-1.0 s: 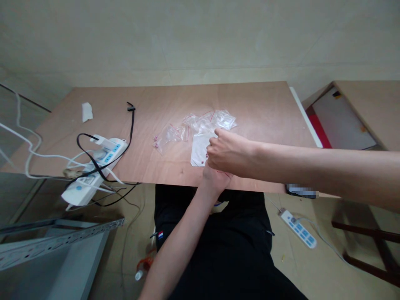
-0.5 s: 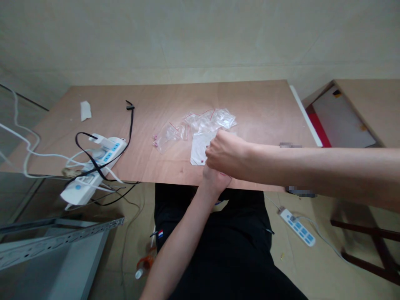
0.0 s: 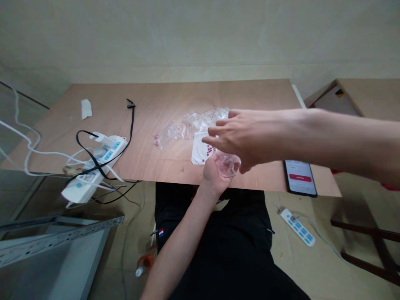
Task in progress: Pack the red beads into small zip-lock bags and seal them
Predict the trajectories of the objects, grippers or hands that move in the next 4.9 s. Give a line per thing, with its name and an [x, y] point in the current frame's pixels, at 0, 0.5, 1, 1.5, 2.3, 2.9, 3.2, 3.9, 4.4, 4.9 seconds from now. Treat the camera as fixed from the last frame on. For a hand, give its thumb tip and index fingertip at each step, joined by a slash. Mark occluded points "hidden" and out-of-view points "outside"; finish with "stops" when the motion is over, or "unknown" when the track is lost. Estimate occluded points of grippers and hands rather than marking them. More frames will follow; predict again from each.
small clear zip-lock bag: [228, 165] [227, 159] [248, 148] [254, 143] [239, 125] hidden hidden hidden hidden hidden
small clear zip-lock bag: [169, 133] [169, 133] [169, 133] [169, 133] [161, 135] [205, 142] [218, 143] [222, 152] [227, 150] [235, 151]
left hand: [223, 152]/[227, 148] [216, 151]/[221, 150] [212, 150]/[213, 155] [221, 136]/[218, 140] [167, 139]/[165, 137] [215, 150]/[209, 137] [221, 140]/[219, 142] [219, 152]/[219, 153] [221, 151]/[219, 157] [222, 151]/[218, 159]
right hand: [224, 131]/[215, 130] [231, 159]/[232, 163] [252, 146]/[247, 144] [258, 140]/[264, 141] [239, 129]/[245, 121] [216, 132]/[212, 138] [222, 148]/[212, 141] [227, 151]/[223, 158] [229, 161]/[223, 139] [226, 171]/[226, 145]

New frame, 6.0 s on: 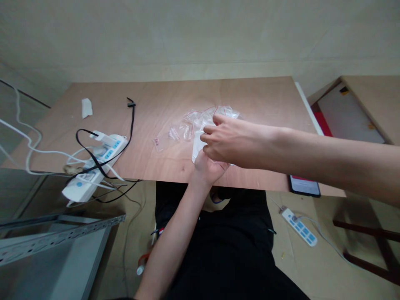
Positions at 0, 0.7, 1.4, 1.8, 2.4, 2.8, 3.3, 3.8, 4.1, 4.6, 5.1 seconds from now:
small clear zip-lock bag: hidden hidden hidden [248, 122] [235, 114] hidden hidden hidden hidden hidden hidden
small clear zip-lock bag: [162, 141] [162, 141] [162, 141] [162, 141] [161, 136] [160, 142] [169, 143] [200, 155] [206, 162] [211, 168] [217, 172]
left hand: [211, 142]/[219, 134] [214, 141]/[222, 136] [215, 143]/[214, 149] [222, 133]/[221, 141] [182, 132]/[177, 129] [171, 139]/[172, 137] [173, 139]/[173, 138] [203, 151]/[200, 151] [205, 154]/[204, 158] [215, 160]/[210, 166] [217, 166]/[214, 172]

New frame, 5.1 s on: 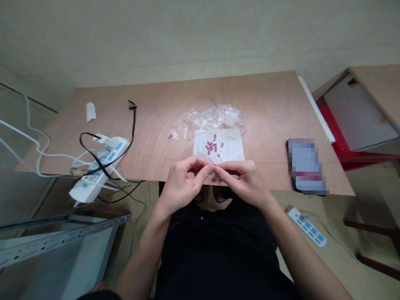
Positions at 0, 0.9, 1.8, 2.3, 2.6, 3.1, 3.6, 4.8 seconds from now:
small clear zip-lock bag: [212, 172] [217, 182] [221, 164] [235, 140] [241, 129] [248, 116] [238, 114] [240, 120]
small clear zip-lock bag: [180, 132] [180, 132] [180, 132] [180, 132] [180, 132] [180, 132] [180, 132] [194, 176]
left hand: [214, 166]/[212, 171] [213, 172]/[207, 185] [200, 149]/[219, 147] [213, 150]/[222, 145] [219, 156]/[217, 162] [220, 137]/[217, 140] [205, 131]/[205, 136] [187, 176]/[183, 176]
right hand: [213, 170]/[206, 175] [216, 198]/[211, 162] [219, 167]/[211, 160] unknown

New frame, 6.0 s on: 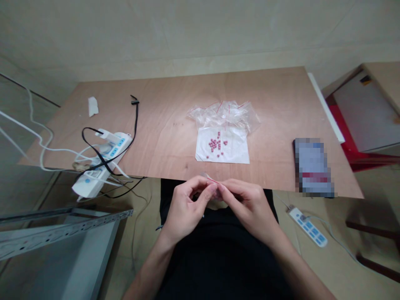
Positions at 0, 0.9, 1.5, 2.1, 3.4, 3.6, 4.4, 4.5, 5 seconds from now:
small clear zip-lock bag: [213, 187] [237, 148] [238, 140] [231, 124] [223, 126] [234, 104] hidden hidden hidden
pile of clear zip-lock bags: [223, 115] [223, 115] [223, 115] [223, 115] [223, 115] [223, 115] [221, 111] [215, 107] [171, 115]
left hand: [218, 184]/[219, 190] [234, 136]/[227, 148] [226, 141]/[227, 143] [219, 121]/[232, 118] [220, 128]/[221, 134] [214, 113]/[219, 131] [219, 121]/[217, 110] [214, 118]/[213, 108] [169, 127]/[168, 119]
right hand: [217, 190]/[212, 199] [231, 157]/[234, 134] [228, 146]/[228, 130] [228, 130]/[226, 126] [217, 125]/[233, 119] [236, 74]/[248, 86] [231, 118]/[235, 107] [227, 114]/[230, 105] [174, 120]/[177, 111]

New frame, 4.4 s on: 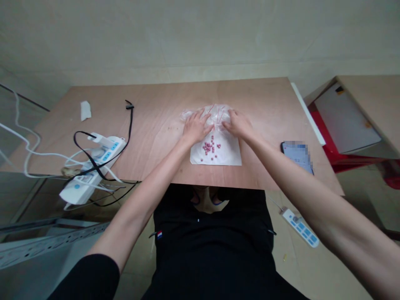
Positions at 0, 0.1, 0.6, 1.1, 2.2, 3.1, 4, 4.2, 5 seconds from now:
pile of clear zip-lock bags: [214, 116] [208, 113] [166, 120] [149, 134] [155, 132] stops
small clear zip-lock bag: hidden hidden hidden hidden [194, 182] [199, 161] [199, 153] [198, 152] [200, 149]
left hand: [212, 125]/[210, 115] [207, 123]/[207, 113] [163, 132]/[163, 123] [143, 159]/[140, 145] [177, 174]/[179, 170] [215, 155]/[206, 153] [207, 156]/[203, 149] [208, 155]/[203, 147] [211, 151]/[204, 144]
right hand: [224, 123]/[227, 113] [219, 119]/[222, 111] [169, 125]/[172, 116] [154, 150]/[152, 123] [197, 180]/[198, 179] [208, 176]/[205, 167] [217, 144]/[216, 146] [217, 141]/[217, 142] [218, 143]/[216, 142]

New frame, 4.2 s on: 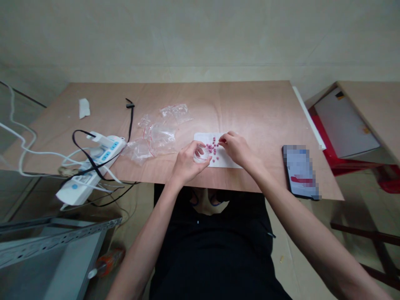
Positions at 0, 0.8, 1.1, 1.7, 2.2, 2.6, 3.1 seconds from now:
small clear zip-lock bag: [201, 154] [203, 151] [206, 151] [213, 147] [215, 152] stops
left hand: [210, 157]/[206, 149] [214, 153]/[207, 146] [216, 154]/[209, 147] [227, 156]/[210, 140] [213, 144]/[208, 146] [215, 148]/[213, 149] [216, 149]/[214, 150]
right hand: [220, 143]/[219, 144] [221, 145]/[219, 144] [219, 144]/[217, 145] [211, 149]/[214, 152] [217, 150]/[217, 136] [214, 151]/[216, 150] [220, 150]/[221, 151]

